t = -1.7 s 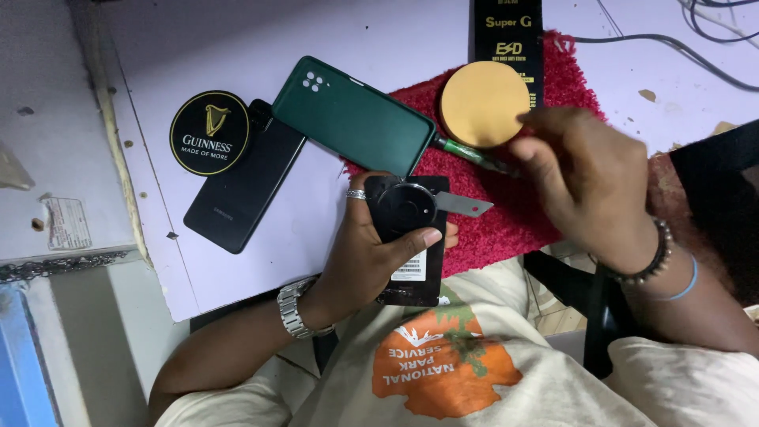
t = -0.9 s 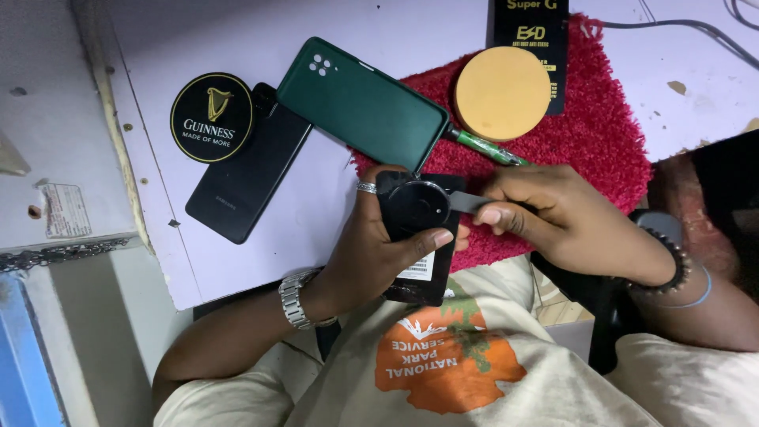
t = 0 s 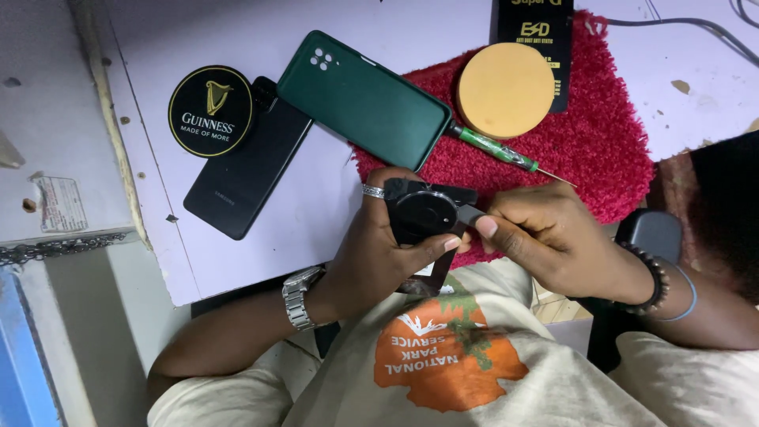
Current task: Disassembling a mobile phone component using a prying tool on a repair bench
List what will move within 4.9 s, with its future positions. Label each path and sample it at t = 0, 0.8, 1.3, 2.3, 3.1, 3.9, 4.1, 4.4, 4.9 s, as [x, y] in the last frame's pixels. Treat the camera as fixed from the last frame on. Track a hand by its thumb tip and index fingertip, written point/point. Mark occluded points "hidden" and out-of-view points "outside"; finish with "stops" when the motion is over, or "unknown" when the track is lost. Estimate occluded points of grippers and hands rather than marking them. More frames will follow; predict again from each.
flat metal prying blade: [472, 217] [476, 221] [477, 218] [469, 209] [477, 197] [473, 209] [476, 211] [472, 210] [488, 186]
left hand: [453, 244]/[417, 186] [455, 256]/[425, 196] [458, 255]/[428, 196] [418, 210]/[415, 169] [425, 214]/[406, 153] [442, 232]/[421, 153] [445, 235]/[431, 156] [443, 234]/[429, 155] [408, 240]/[431, 181]
right hand: [484, 225]/[489, 249] [491, 225]/[520, 241] [491, 212]/[526, 232] [480, 226]/[492, 236] [491, 209]/[516, 226] [486, 220]/[517, 230] [490, 221]/[518, 232] [485, 219]/[507, 228] [502, 194]/[497, 216]

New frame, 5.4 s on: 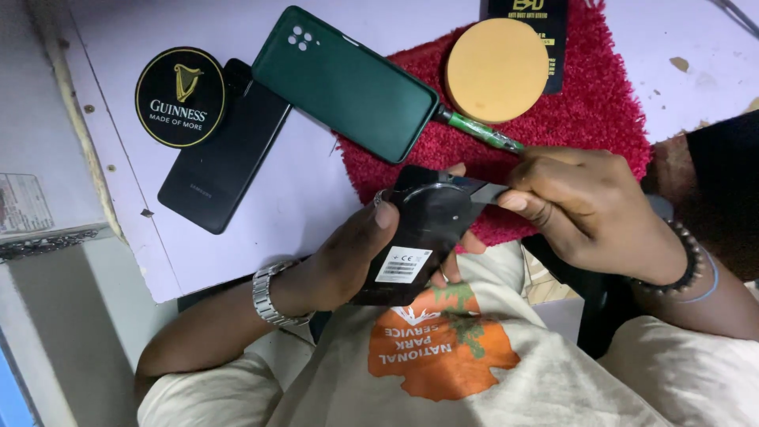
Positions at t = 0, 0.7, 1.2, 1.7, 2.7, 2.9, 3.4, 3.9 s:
black phone with round camera module: [420, 237] [421, 233] [410, 246] [418, 252] [414, 237] [413, 244] [408, 227] [402, 221]
flat metal prying blade: [490, 193] [479, 186] [472, 187] [474, 194] [462, 185] [478, 197] [468, 171] [481, 193]
left hand: [388, 210]/[472, 196] [427, 218]/[469, 249] [414, 209]/[454, 255] [419, 222]/[468, 262] [417, 220]/[462, 247] [411, 205]/[458, 251] [394, 172]/[454, 235] [329, 182]/[395, 198]
right hand: [507, 198]/[517, 205] [494, 195]/[510, 205] [492, 200]/[489, 204] [489, 208]/[502, 223] [473, 204]/[479, 218] [564, 184]/[561, 180] outside [496, 215]/[510, 224]

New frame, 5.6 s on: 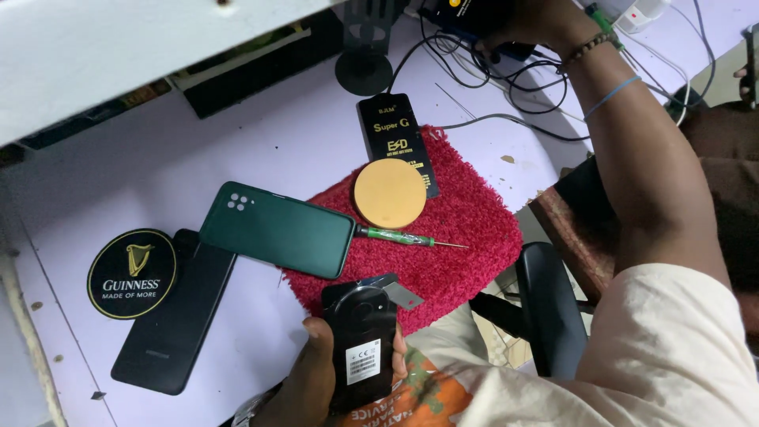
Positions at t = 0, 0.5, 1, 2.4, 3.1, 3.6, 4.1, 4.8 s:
black phone with round camera module: [361, 344] [356, 325] [359, 337] [353, 341] [352, 345] [354, 345] [345, 311] [301, 313]
flat metal prying blade: [403, 297] [392, 273] [393, 274] [381, 295] [376, 300] [374, 303] [385, 267] [372, 288]
left hand: [303, 323]/[401, 344] [294, 304]/[369, 309] [300, 313]/[393, 322] [350, 307]/[349, 304] [352, 308]/[348, 302] [353, 308]/[348, 302] [371, 331]/[317, 266] [356, 304]/[278, 249]

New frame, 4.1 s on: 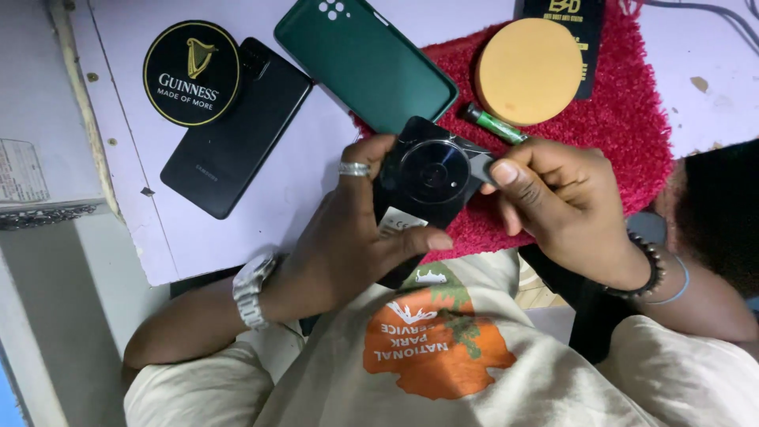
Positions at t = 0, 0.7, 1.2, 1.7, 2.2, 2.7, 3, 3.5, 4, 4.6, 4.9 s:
black phone with round camera module: [419, 203] [366, 186] [370, 190] [369, 184] [385, 197] [388, 200] [389, 198] [398, 212] [387, 193] [382, 190] [381, 188]
flat metal prying blade: [484, 168] [459, 187] [464, 190] [458, 186] [476, 194] [473, 197] [474, 191] [477, 211] [470, 180] [467, 179] [470, 169]
left hand: [444, 236]/[400, 138] [428, 200]/[367, 94] [439, 203]/[390, 102] [431, 209]/[386, 94] [440, 240]/[410, 116] [440, 238]/[417, 119] [445, 238]/[415, 117] [450, 247]/[430, 131] [451, 221]/[407, 103] [444, 198]/[398, 103] [444, 198]/[398, 104]
right hand: [497, 169]/[486, 193] [470, 211]/[451, 210] [471, 209]/[462, 224] [467, 204]/[459, 226] [501, 189]/[502, 218] [494, 182]/[496, 218] [492, 175]/[493, 212] [489, 178]/[503, 209] [491, 171]/[492, 205] [482, 194]/[489, 210] [481, 181]/[490, 204]

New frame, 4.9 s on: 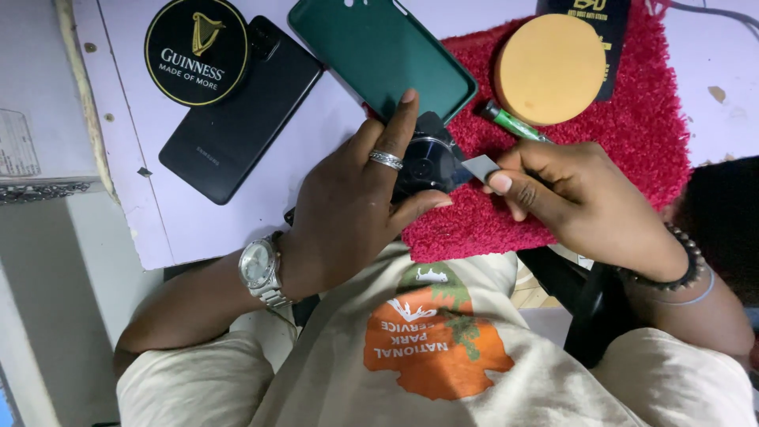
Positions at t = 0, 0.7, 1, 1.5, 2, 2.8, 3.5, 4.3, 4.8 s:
black phone with round camera module: [389, 184] [390, 189] [391, 190] [392, 196] stops
flat metal prying blade: [482, 168] [474, 171] [475, 173] [477, 180] [476, 184] [476, 190] [476, 193] stops
left hand: [453, 197]/[412, 97] [456, 209]/[418, 106] [458, 216]/[421, 111] [460, 224]/[427, 120] [459, 226]/[433, 123] [458, 224]/[433, 124] [460, 225]/[434, 123] [461, 226]/[436, 125] [463, 231]/[437, 126]
right hand: [493, 182]/[500, 206] [484, 183]/[494, 200] [488, 182]/[495, 200] [491, 189]/[492, 199] [486, 196]/[494, 203] [485, 209]/[492, 215] [485, 214]/[491, 216] [488, 215]/[499, 219] [486, 223]/[495, 222]

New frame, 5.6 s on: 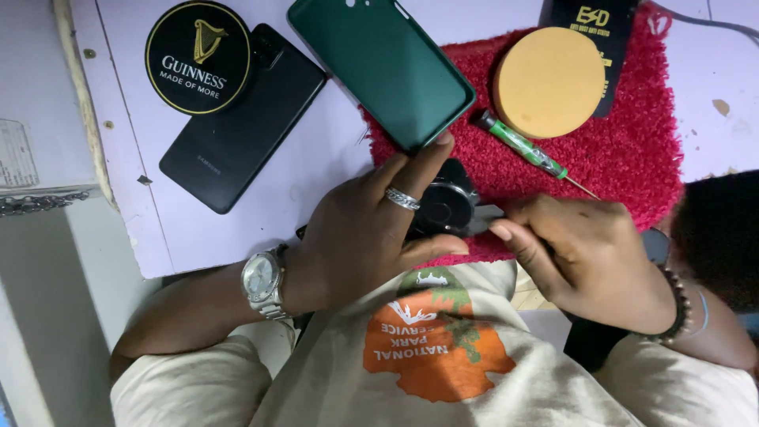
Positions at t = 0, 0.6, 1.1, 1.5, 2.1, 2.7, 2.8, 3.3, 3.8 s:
black phone with round camera module: [400, 212] [405, 221] [405, 222] [406, 235] [392, 217] [411, 217] [414, 217] stops
flat metal prying blade: [487, 215] [490, 227] [487, 231] [489, 269] [520, 166] [509, 170] stops
left hand: [468, 248]/[444, 143] [474, 261]/[460, 152] [470, 253]/[454, 154] [475, 286]/[457, 151] [475, 268]/[448, 131] [483, 289]/[461, 129] [485, 292]/[467, 135] [481, 297]/[470, 141] [485, 298]/[469, 143]
right hand: [499, 236]/[509, 237] [500, 250]/[537, 265] [485, 257]/[525, 268] [480, 306]/[508, 287] [520, 191]/[543, 193] [490, 252]/[466, 229] [485, 248]/[463, 226] [480, 251]/[469, 245] [479, 244]/[468, 245]

